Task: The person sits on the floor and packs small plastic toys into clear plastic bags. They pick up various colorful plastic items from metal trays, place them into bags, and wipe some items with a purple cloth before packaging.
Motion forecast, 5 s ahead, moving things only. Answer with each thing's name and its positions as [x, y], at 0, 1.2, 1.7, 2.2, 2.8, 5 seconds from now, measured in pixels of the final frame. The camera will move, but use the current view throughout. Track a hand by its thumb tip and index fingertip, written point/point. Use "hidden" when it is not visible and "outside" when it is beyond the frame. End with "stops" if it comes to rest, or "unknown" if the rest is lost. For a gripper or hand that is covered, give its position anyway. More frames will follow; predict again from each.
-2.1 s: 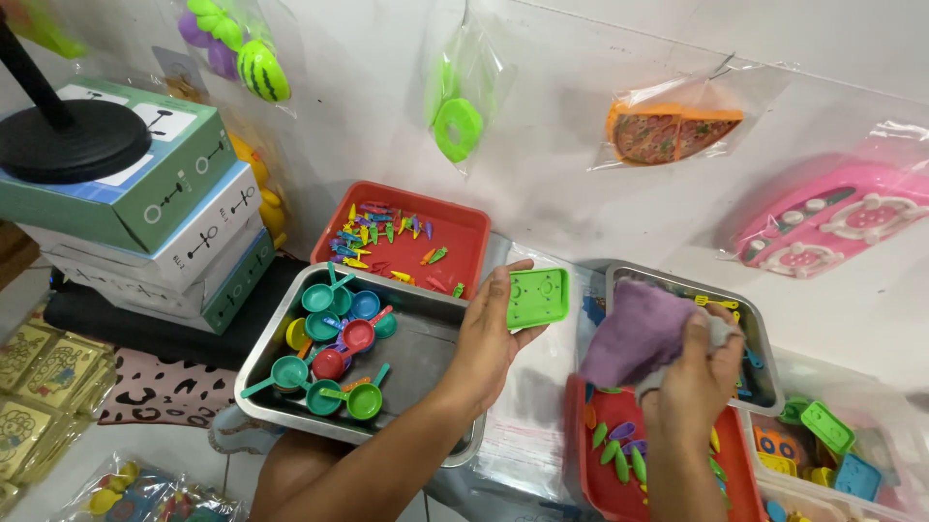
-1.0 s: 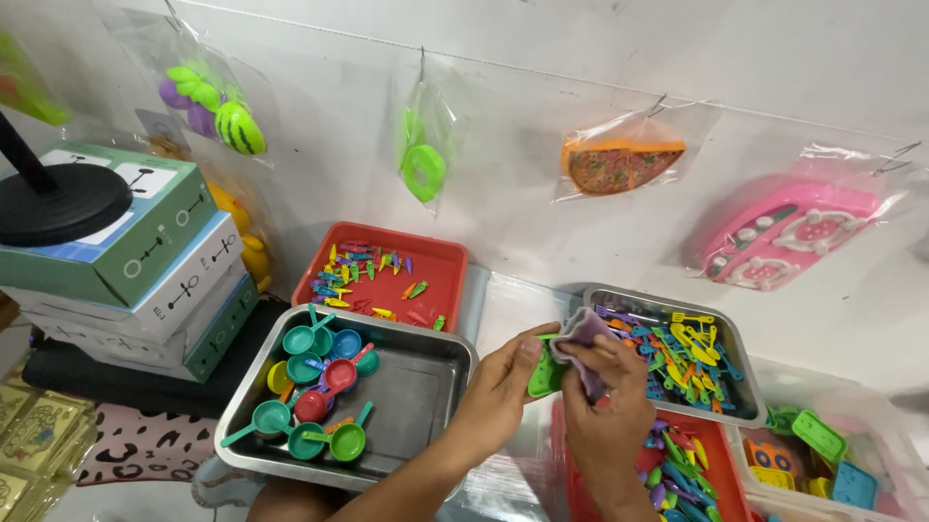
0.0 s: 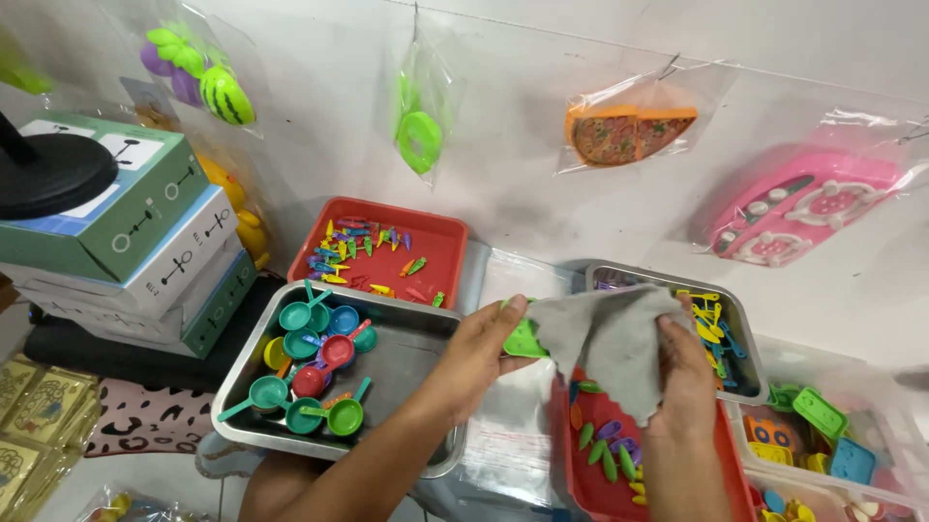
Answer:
purple and gray cloth: [617, 336] [625, 457] [611, 434] [554, 413] [550, 358] [497, 320]
green toy stove: [524, 339] [520, 374] stops
left hand: [520, 300]/[546, 313] [589, 430]/[584, 424] [579, 412]/[596, 418] [516, 340]/[580, 379] [512, 347]/[512, 341] [505, 289]/[489, 274]
right hand: [666, 319]/[679, 294] [665, 381]/[661, 343] [631, 356]/[632, 312] [580, 421]/[549, 357] [587, 364]/[592, 358] outside

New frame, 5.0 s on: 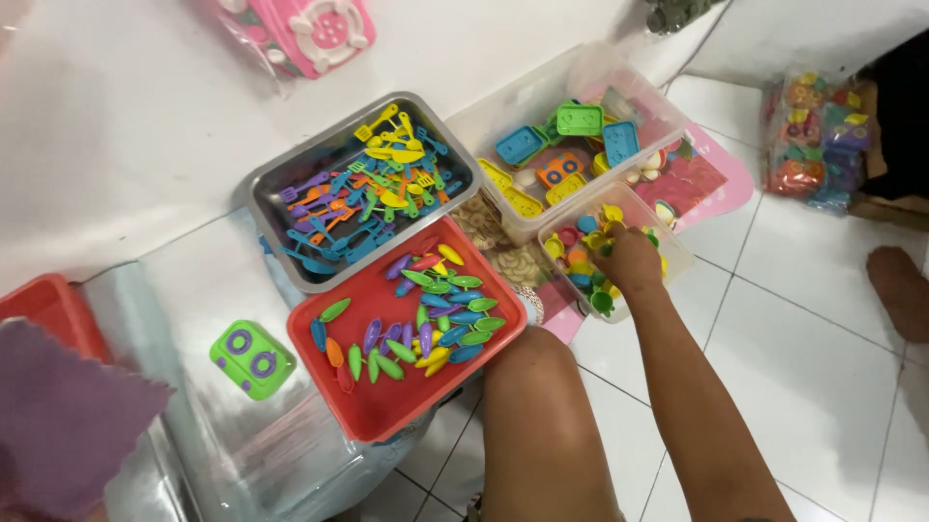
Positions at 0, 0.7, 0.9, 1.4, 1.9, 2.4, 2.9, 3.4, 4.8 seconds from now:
purple and gray cloth: [70, 418] [14, 380] outside [34, 478] [100, 420] [86, 398] [88, 409] [109, 356] outside
small green toy cup: hidden [153, 313] [61, 355] [139, 352] [165, 335] [150, 347] [144, 375] [157, 393] [135, 363]
left hand: [5, 399]/outside outside/[40, 410] outside outside/[60, 471] [83, 425]/[119, 446] outside/[89, 402] [54, 393]/[108, 359] [101, 380]/[180, 401] outside
right hand: [592, 256]/[609, 239] [165, 341]/[133, 279] [76, 386]/[39, 323] [145, 383]/[126, 314] [174, 360]/[151, 312] [165, 367]/[117, 305] [168, 391]/[99, 360] [167, 418]/[135, 379] [240, 385]/[175, 320]

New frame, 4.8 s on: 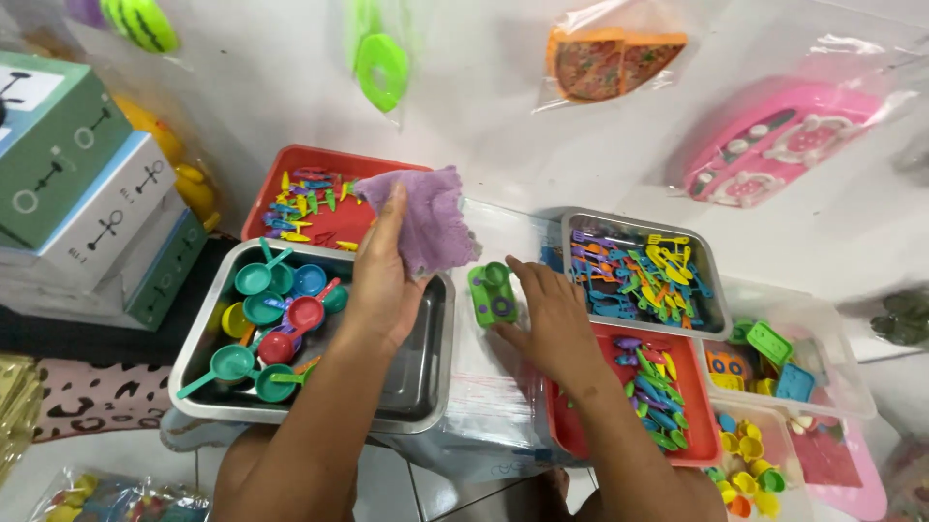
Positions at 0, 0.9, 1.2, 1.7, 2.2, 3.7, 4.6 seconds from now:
purple and gray cloth: [427, 219] [490, 252] [494, 248] [514, 268] [510, 277] [537, 320] [546, 328]
bunch of blue toy utensils: hidden hidden [582, 271] [613, 277] [545, 295] [543, 362] [579, 335]
left hand: [400, 186]/[423, 187] [489, 243]/[486, 254] [489, 236]/[486, 256] [501, 234]/[518, 259] [541, 290]/[538, 292] [537, 306]/[532, 307] [548, 317]/[553, 302]
right hand: [499, 331]/[506, 260] [576, 272]/[577, 252] [578, 272]/[581, 261] [651, 264]/[642, 256] [574, 285]/[575, 261] [557, 302]/[551, 291] [575, 300]/[575, 279]

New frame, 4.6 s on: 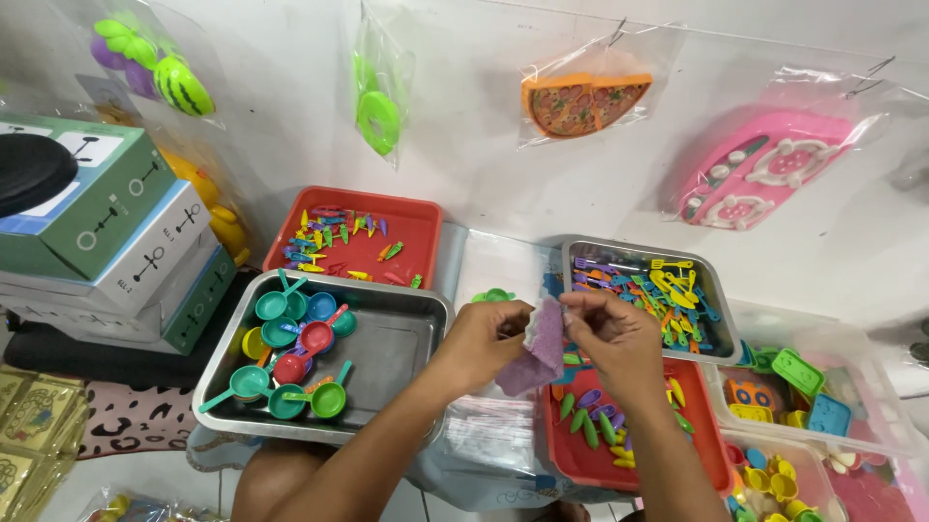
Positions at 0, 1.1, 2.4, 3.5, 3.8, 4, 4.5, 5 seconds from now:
purple and gray cloth: [539, 348] [522, 302] [527, 313] [522, 320] [526, 315] [521, 313] [513, 316] [515, 305]
bunch of blue toy utensils: [570, 355] [557, 308] [589, 283] [547, 325] [548, 331] [544, 326] [531, 331] [537, 335]
left hand: [539, 337]/[545, 323] [518, 294]/[514, 278] [529, 301]/[536, 308] [528, 324]/[524, 320] [538, 321]/[528, 317] [523, 325]/[527, 323] [528, 321]/[525, 318] [531, 331]/[525, 333]
right hand: [566, 321]/[564, 300] [570, 306]/[572, 285] [619, 289]/[622, 282] [554, 315]/[557, 306] [552, 321]/[549, 312] [559, 320]/[557, 299] [547, 323]/[548, 310] [543, 327]/[542, 309]

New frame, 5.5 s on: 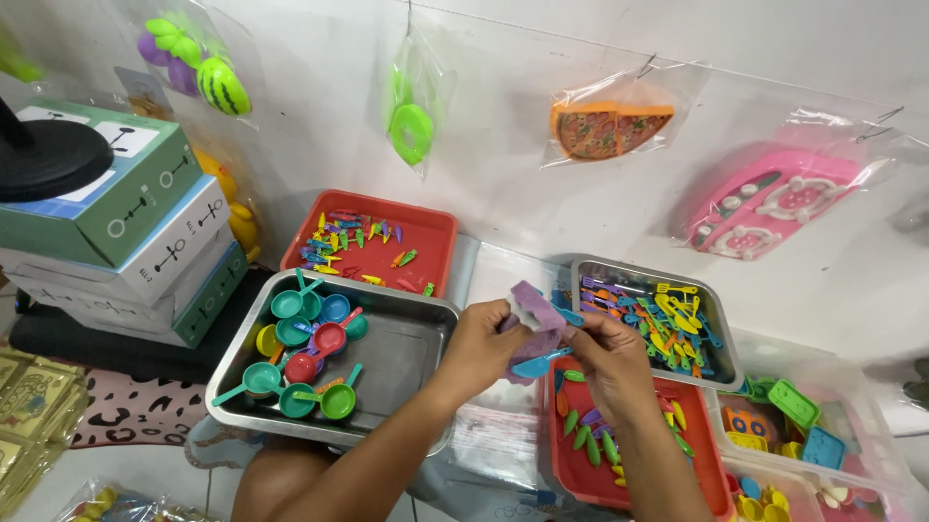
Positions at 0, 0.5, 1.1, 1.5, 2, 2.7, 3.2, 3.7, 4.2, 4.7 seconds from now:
purple and gray cloth: [536, 323] [530, 325] [530, 324] [524, 312] [547, 332] [553, 356] [427, 266] [523, 349] [576, 343] [570, 388]
bunch of blue toy utensils: [550, 344] [586, 305] [561, 276] [558, 271] [575, 287] [603, 322] [530, 343] [524, 354] [518, 365] [518, 365]
left hand: [540, 330]/[539, 332] [505, 307]/[513, 316] [528, 307]/[518, 275] [518, 302]/[503, 267] [542, 326]/[525, 271] [543, 351]/[537, 282] [381, 240]/[448, 243] [521, 305]/[546, 331] [572, 378]/[555, 317] [553, 354]/[539, 351]
right hand: [566, 332]/[566, 318] [623, 308]/[624, 300] [572, 318]/[574, 314] [554, 330]/[551, 331] [553, 332]/[545, 334] [575, 316]/[571, 312] [507, 369]/[529, 301] [561, 337]/[531, 318] [591, 316]/[614, 287] [581, 370]/[565, 344]

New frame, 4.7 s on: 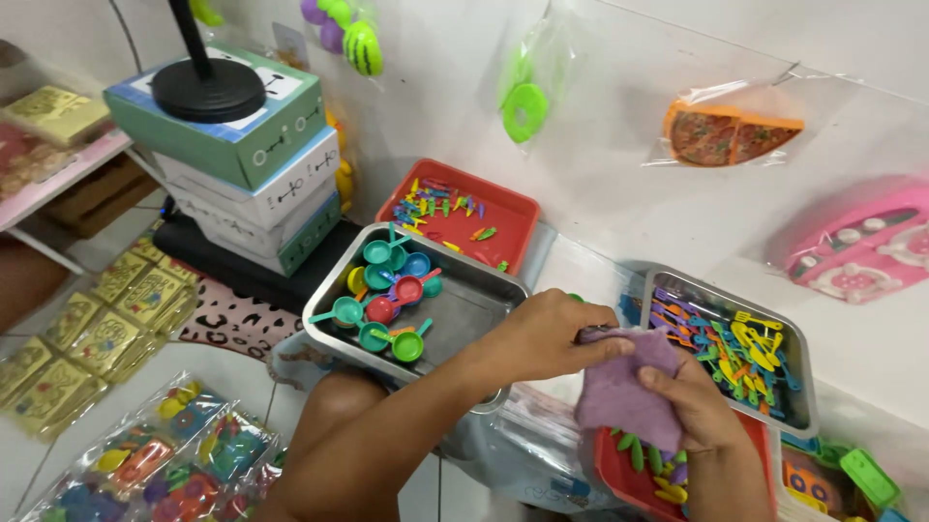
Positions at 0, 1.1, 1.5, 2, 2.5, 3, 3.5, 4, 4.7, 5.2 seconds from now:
purple and gray cloth: [630, 386] [651, 344] [658, 348] [675, 307] [601, 321] [608, 348] [620, 336] [614, 337] [624, 349] [616, 351]
small green toy vegetable: hidden hidden [460, 191] [627, 306] [583, 296] [595, 312] [607, 328] [612, 320] [620, 308] [619, 305]
left hand: [625, 344]/[608, 341] [434, 206]/[444, 192] [458, 197]/[459, 177] [614, 315]/[617, 318] [579, 326]/[583, 317] [591, 332]/[595, 324] [599, 333]/[597, 327] [585, 336]/[588, 325] [612, 326]/[619, 316] [601, 337]/[607, 329]
right hand: [643, 373]/[629, 346] [666, 326]/[661, 315] [669, 325]/[666, 311] [645, 318]/[661, 304] [603, 341]/[607, 326] [607, 347]/[609, 338] [640, 328]/[625, 332] [642, 315]/[629, 332] [635, 331]/[637, 320] [645, 316]/[626, 319]

